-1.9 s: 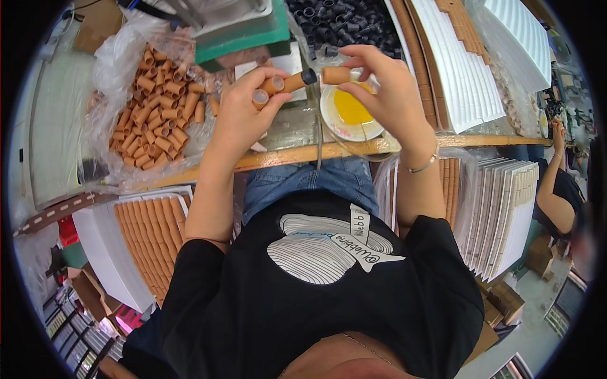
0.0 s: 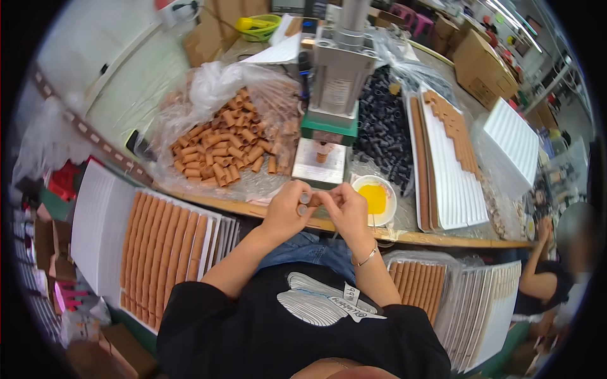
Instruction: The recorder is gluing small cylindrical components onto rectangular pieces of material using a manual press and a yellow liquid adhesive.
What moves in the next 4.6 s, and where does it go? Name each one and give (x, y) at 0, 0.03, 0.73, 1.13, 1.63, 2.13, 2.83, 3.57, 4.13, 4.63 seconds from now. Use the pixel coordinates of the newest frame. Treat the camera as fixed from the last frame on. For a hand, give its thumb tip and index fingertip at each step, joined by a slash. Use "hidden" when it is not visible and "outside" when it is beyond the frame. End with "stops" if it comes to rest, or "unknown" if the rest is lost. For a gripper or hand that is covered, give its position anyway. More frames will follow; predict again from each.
bunch of brown tubes: (303, 204) (305, 205) (171, 302) (167, 325) (169, 324) hidden hidden hidden hidden hidden
left hand: (311, 207)/(302, 195) (312, 208)/(303, 196) (187, 308)/(174, 296) (179, 328)/(160, 323) (176, 328)/(158, 325) (194, 285)/(194, 276) (235, 246)/(237, 221) (235, 243)/(238, 221) (236, 243)/(243, 229) (236, 241)/(237, 227)
right hand: (320, 195)/(331, 197) (319, 195)/(331, 198) (269, 241)/(282, 242) (258, 266)/(269, 262) (261, 271)/(271, 265) (299, 267)/(309, 263) (337, 258)/(343, 265) (339, 258)/(343, 265) (339, 257)/(345, 264) (337, 253)/(345, 259)

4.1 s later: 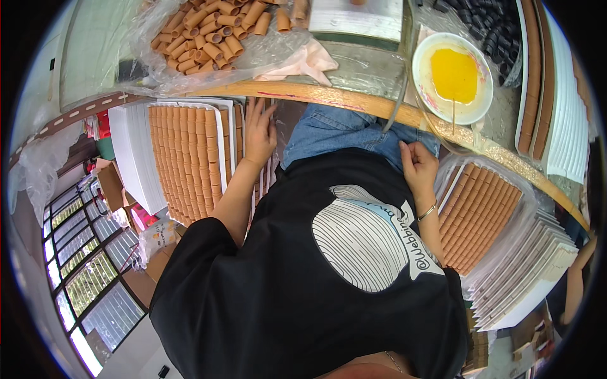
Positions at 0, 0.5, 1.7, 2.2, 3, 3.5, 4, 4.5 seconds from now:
white grooved tray: (133, 156) (133, 156) (130, 153) (163, 177) (176, 180) (169, 174) (151, 165) (151, 165)
black plastic insert: hidden hidden hidden hidden hidden hidden (490, 47) (469, 49)
left hand: (270, 122)/(275, 105) (264, 124)/(261, 108) (127, 154)/(123, 151) (201, 176)/(183, 167) (198, 160)/(172, 154) (187, 118)/(165, 109) (265, 20)/(257, 8) (355, 69)/(359, 46)
right hand: (401, 145)/(408, 156) (400, 136)/(410, 147) (395, 123)/(406, 126) (393, 121)/(407, 128) (394, 120)/(406, 124) (406, 169)/(410, 165) (495, 45)/(498, 48) (476, 58)/(480, 59)

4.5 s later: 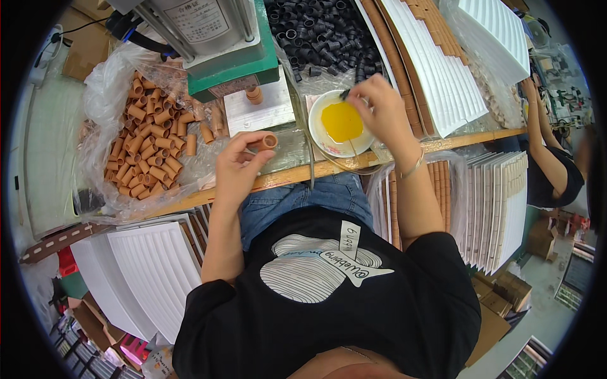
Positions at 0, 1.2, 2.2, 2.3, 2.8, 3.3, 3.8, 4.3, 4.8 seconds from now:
brown tube: (254, 94) (254, 94) (254, 94) (253, 95) (271, 163) (229, 149) (187, 152) (255, 147) (259, 137)
brown tube: (267, 142) (273, 130) (280, 107) (270, 91) (255, 95) stops
black plastic insert: (345, 95) (280, 126) hidden hidden hidden hidden hidden hidden hidden
brown tube cap: hidden (445, 37) (290, 97) hidden hidden hidden hidden hidden hidden
brown tube: hidden hidden hidden hidden hidden hidden (198, 143) (281, 137) (278, 125)
black plastic insert: hidden hidden hidden hidden hidden hidden hidden (336, 119) (319, 137)
left hand: (272, 154)/(268, 135) (278, 144)/(275, 125) (254, 108)/(239, 92) (253, 103)/(242, 85) (268, 168)/(263, 136) (243, 149)/(231, 135) (197, 153)/(186, 147) (283, 149)/(278, 132) (274, 127)/(278, 109)
right hand: (352, 99)/(355, 97) (435, 38)/(445, 42) (284, 121)/(284, 105) (272, 104)/(275, 90) (282, 166)/(280, 139) (303, 119)/(307, 104) (328, 72)/(329, 72) (342, 125)/(345, 121) (329, 138)/(331, 132)

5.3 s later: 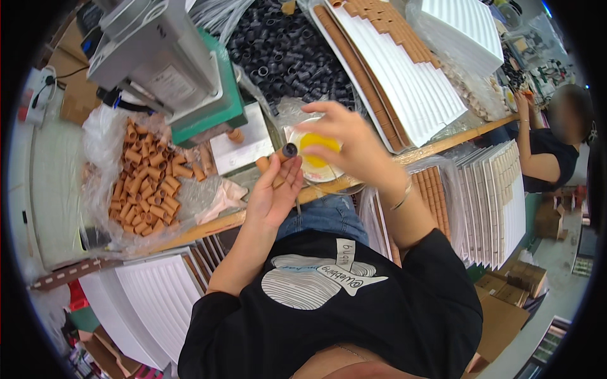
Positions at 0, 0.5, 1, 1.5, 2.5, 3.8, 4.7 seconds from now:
brown tube: (265, 166) (231, 170) (220, 171) (233, 182) (259, 204) (181, 194) (246, 172)
brown tube: (235, 135) (235, 135) (235, 135) (236, 135) (273, 205) (179, 180) (253, 163)
brown tube: (282, 154) (246, 157) (235, 157) (249, 131) (237, 133) stops
black plastic insert: (289, 150) (265, 157) (255, 157) hidden hidden hidden hidden
brown tube cap: hidden (358, 8) (270, 153) hidden hidden hidden hidden
brown tube: hidden hidden hidden hidden hidden (192, 174) (265, 154)
black plastic insert: hidden hidden hidden hidden hidden (327, 104) (280, 154)
left hand: (272, 157)/(285, 152) (243, 163)/(245, 154) (241, 157)/(229, 149) (239, 142)/(227, 127) (281, 211)/(262, 194) (199, 182)/(185, 172) (259, 154)/(267, 149)
right hand: (311, 141)/(310, 127) (355, 13)/(368, 14) (277, 162)/(265, 133) (254, 139)/(253, 125) (278, 204)/(274, 191) (332, 106)/(335, 103) (291, 162)/(293, 154)

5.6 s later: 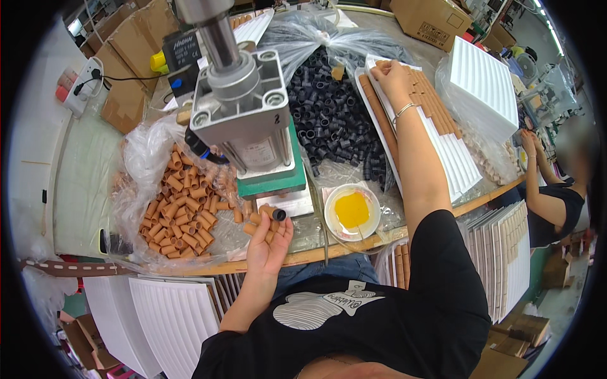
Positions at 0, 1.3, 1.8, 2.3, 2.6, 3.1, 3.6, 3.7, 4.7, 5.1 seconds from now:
brown tube: hidden (263, 224) (247, 236) (276, 258) (221, 294) (187, 307) (182, 300) (182, 303) (188, 302) (188, 302)
brown tube: hidden (256, 211) (252, 223) (276, 246) (224, 286) (193, 303) stops
brown tube: (280, 187) (280, 187) (271, 214) (296, 238) (237, 276) (201, 296) stops
brown tube: (268, 211) (307, 200) (279, 188) stops
black plastic insert: hidden hidden hidden hidden hidden hidden hidden hidden (351, 188) (344, 203)
left hand: (263, 215)/(266, 208) (285, 211)/(272, 198) (273, 228)/(261, 209) (293, 244)/(283, 233) (246, 283)/(230, 272) (207, 303)/(191, 295) (188, 296)/(178, 292) (195, 306)/(175, 293) (197, 228)/(198, 220) (287, 219)/(299, 214)
right hand: (372, 70)/(385, 67) (301, 215)/(305, 198) (293, 205)/(298, 181) (289, 244)/(301, 233) (297, 250)/(301, 233) (310, 234)/(310, 224) (349, 203)/(350, 198) (356, 179)/(357, 176) (357, 190)/(360, 186) (352, 208)/(353, 205)

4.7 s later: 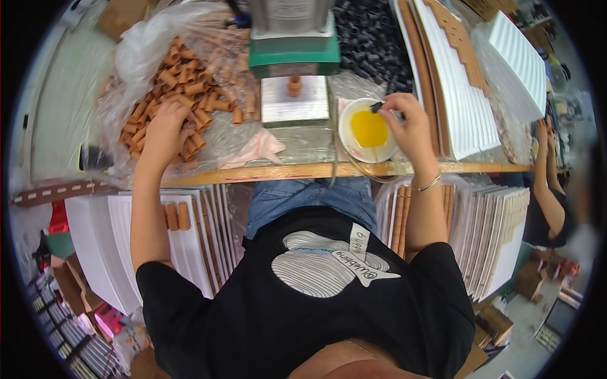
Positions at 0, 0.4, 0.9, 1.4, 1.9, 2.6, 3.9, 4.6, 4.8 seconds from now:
brown tube: (294, 86) (294, 86) (294, 86) (294, 86) (294, 86) (296, 87) (307, 140) (216, 117) (219, 128)
brown tube: hidden (314, 126) (335, 109) (296, 116) (305, 104) (317, 94) (300, 86) stops
black plastic insert: (377, 107) (367, 122) (353, 110) (307, 120) (322, 109) hidden hidden hidden hidden
brown tube cap: hidden hidden hidden (436, 20) (370, 99) hidden hidden hidden hidden
brown tube: hidden hidden hidden hidden hidden hidden hidden (228, 113) (240, 119)
left hand: (189, 130)/(193, 120) (302, 122)/(316, 120) (318, 108)/(330, 107) (278, 117)/(292, 111) (292, 107)/(297, 97) (293, 99)/(286, 82) (311, 145)/(300, 127) (226, 121)/(222, 108) (240, 130)/(232, 116)
right hand: (383, 112)/(387, 108) (374, 129)/(376, 126) (358, 123)/(364, 118) (437, 27)/(447, 32) (376, 105)/(385, 83) (313, 107)/(318, 97) (318, 136)/(329, 130) (358, 60)/(361, 58) (377, 85)/(378, 82)

